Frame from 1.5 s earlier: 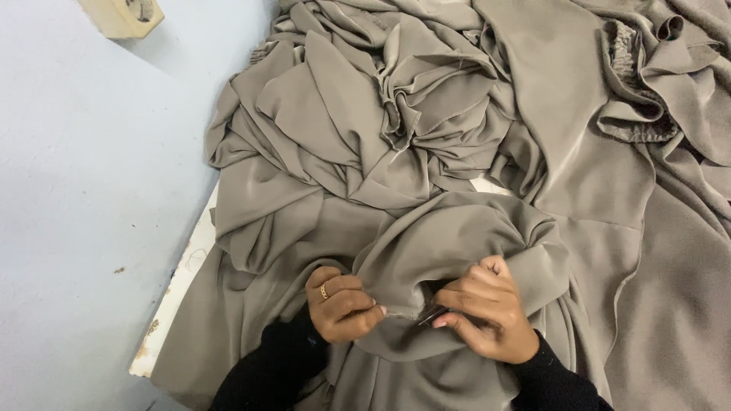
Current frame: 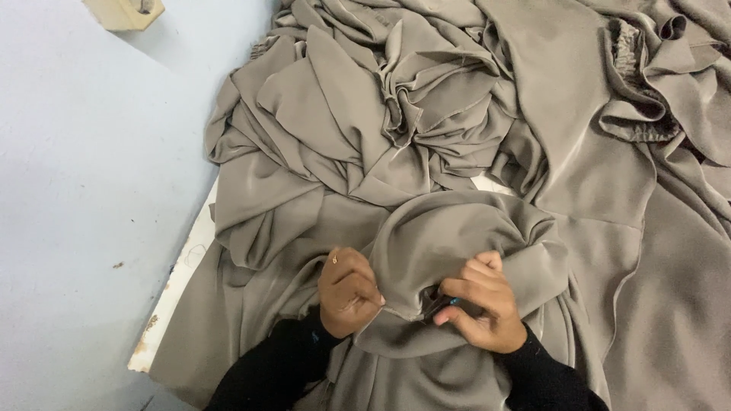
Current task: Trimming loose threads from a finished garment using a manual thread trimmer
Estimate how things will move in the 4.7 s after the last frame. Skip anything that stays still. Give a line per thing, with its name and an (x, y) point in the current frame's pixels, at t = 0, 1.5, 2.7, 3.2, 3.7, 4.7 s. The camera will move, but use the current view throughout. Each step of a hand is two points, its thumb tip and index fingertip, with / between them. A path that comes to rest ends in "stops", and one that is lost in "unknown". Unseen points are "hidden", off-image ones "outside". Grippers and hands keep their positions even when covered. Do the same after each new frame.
teal and black thread snips: (441, 305) (481, 326) (449, 322) (438, 340) (453, 343) (515, 292)
taupe garment: (440, 299) (434, 300) (432, 305) (433, 300) (434, 299) (431, 313)
left hand: (378, 273)/(376, 299) (372, 279)/(375, 304) (380, 280)/(384, 307) (394, 296)/(395, 313) (391, 286)/(375, 305) (414, 298)/(423, 284)
right hand: (434, 317)/(441, 292) (445, 332)/(468, 290) (433, 317)/(448, 314) (413, 327)/(419, 299) (451, 339)/(422, 325) (470, 287)/(458, 287)

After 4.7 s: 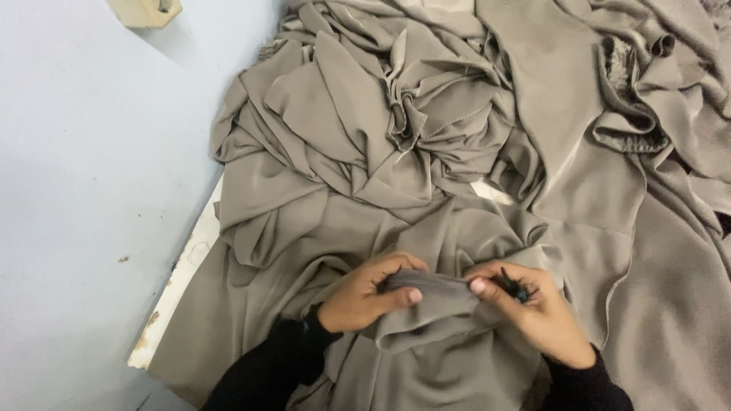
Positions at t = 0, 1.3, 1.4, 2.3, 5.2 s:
teal and black thread snips: (515, 289) (472, 306) (490, 296) (497, 307) hidden
taupe garment: (434, 308) (437, 305) (436, 305) (437, 306) (410, 285)
left hand: (419, 293)/(426, 281) (416, 287)/(411, 262) (416, 276)/(418, 266) (397, 281)/(415, 295) (377, 134)/(396, 129)
right hand: (472, 284)/(460, 284) (467, 287)/(463, 262) (473, 290)/(468, 266) (480, 309)/(499, 284) outside/(664, 394)

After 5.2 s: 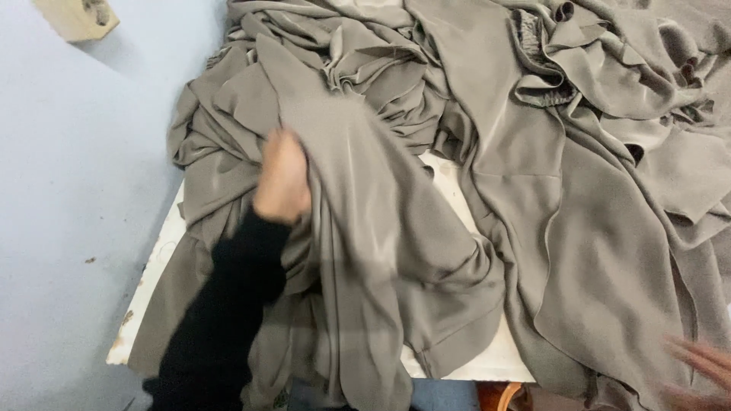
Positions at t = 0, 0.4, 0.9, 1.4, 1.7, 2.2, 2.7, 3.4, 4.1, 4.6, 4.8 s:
teal and black thread snips: hidden (373, 286) (589, 100) (484, 258) (514, 200) (517, 184) (428, 197) (450, 208) (476, 196) (489, 203) (499, 202)
taupe garment: (360, 245) (303, 205) (390, 161) (432, 199) (422, 217) (421, 210) (422, 203) (420, 198) stops
left hand: (308, 112)/(325, 105) (212, 12)/outside (314, 98)/(297, 31) (358, 367)/(359, 348) (215, 197)/(226, 171) (350, 251)/(344, 232) (369, 202)/(375, 195) (345, 221)/(354, 221) (342, 199)/(341, 189) (314, 188)/(322, 197) (316, 192)/(325, 196)
right hand: (603, 370)/(604, 316) (377, 292)/(369, 255) (574, 106)/(602, 57) (470, 271)/(459, 252) (492, 200)/(494, 201) (498, 179)/(502, 174) (413, 203)/(411, 194) (426, 215)/(425, 216) (455, 199)/(456, 205) (469, 211)/(469, 215) (480, 212)/(476, 211)

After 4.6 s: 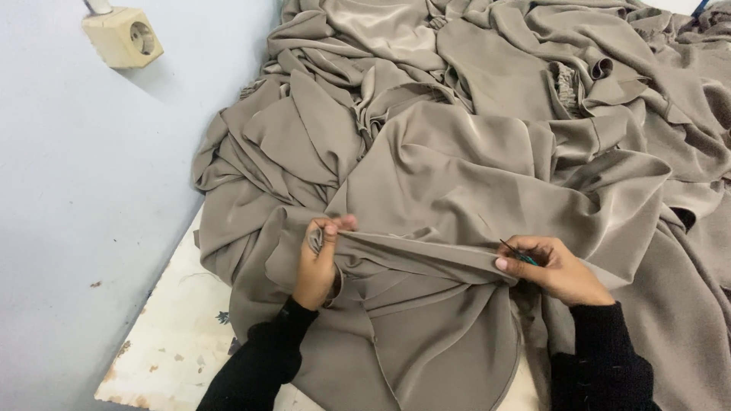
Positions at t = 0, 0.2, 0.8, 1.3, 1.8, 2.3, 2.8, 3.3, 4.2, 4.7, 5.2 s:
teal and black thread snips: (520, 256) (531, 256) (528, 246) (446, 305) (460, 307) (457, 310) (453, 269) (427, 272) (439, 281) (429, 286) (435, 288)
left hand: (332, 225)/(339, 234) (333, 228)/(342, 232) (377, 258)/(373, 253) (400, 283)/(409, 261) (405, 287)/(417, 261) (403, 287)/(413, 257) (384, 269)/(396, 241) (393, 279)/(403, 248) (389, 271)/(392, 236) (395, 282)/(401, 240) (393, 280)/(394, 236)
right hand: (497, 263)/(496, 267) (509, 265)/(504, 263) (499, 245)/(502, 236) (428, 274)/(428, 272) (429, 296)/(432, 278) (454, 289)/(436, 280) (444, 271)/(447, 258) (433, 271)/(439, 265) (428, 283)/(435, 267) (428, 287)/(429, 271) (423, 295)/(427, 270)

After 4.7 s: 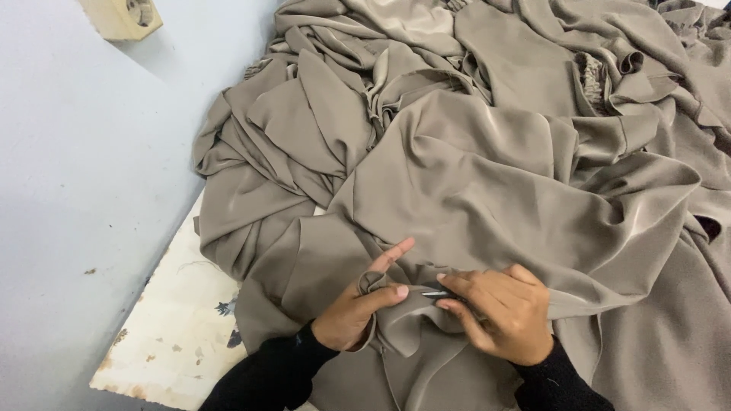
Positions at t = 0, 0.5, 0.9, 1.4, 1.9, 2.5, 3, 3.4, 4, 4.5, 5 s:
teal and black thread snips: (442, 295) (448, 297) (451, 292) (432, 293) (456, 290) (442, 289) (468, 279) (438, 290) (438, 294) (430, 292) (460, 286)
left hand: (406, 288)/(411, 241) (403, 286)/(405, 236) (401, 277)/(388, 230) (409, 296)/(395, 231) (401, 286)/(392, 232) (399, 286)/(400, 235) (397, 274)/(384, 228) (404, 287)/(394, 276) (403, 284)/(388, 228) (404, 289)/(387, 227) (400, 282)/(390, 292)
right hand: (441, 296)/(443, 279) (434, 303)/(440, 277) (435, 297)/(445, 272) (439, 297)/(441, 280) (452, 290)/(456, 278) (448, 295)/(453, 278) (453, 286)/(459, 269) (439, 295)/(443, 276) (442, 296)/(447, 285) (434, 298)/(442, 283) (459, 286)/(463, 274)

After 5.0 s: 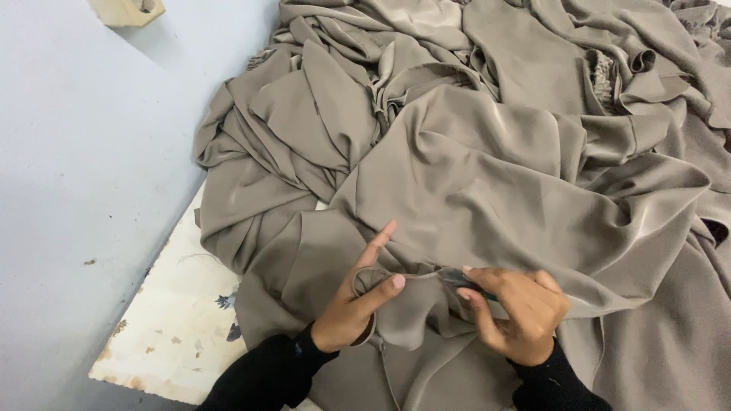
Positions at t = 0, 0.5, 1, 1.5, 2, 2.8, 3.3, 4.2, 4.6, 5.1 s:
teal and black thread snips: (465, 284) (448, 298) (441, 296) (434, 293) (434, 293) (463, 290) (458, 299) (490, 292) (470, 289) (455, 292)
left hand: (403, 279)/(393, 289) (419, 298)/(409, 233) (411, 285)/(406, 237) (411, 286)/(412, 242) (411, 289)/(416, 244) (410, 292)/(403, 288) (414, 298)/(413, 288) (407, 282)/(404, 253) (403, 277)/(407, 249) (404, 280)/(414, 251)
right hand: (464, 284)/(467, 272) (444, 301)/(449, 280) (440, 298)/(442, 280) (445, 299)/(446, 281) (445, 295)/(447, 281) (467, 288)/(470, 282) (453, 300)/(454, 283) (456, 295)/(464, 297) (451, 292)/(461, 272) (451, 294)/(452, 276)

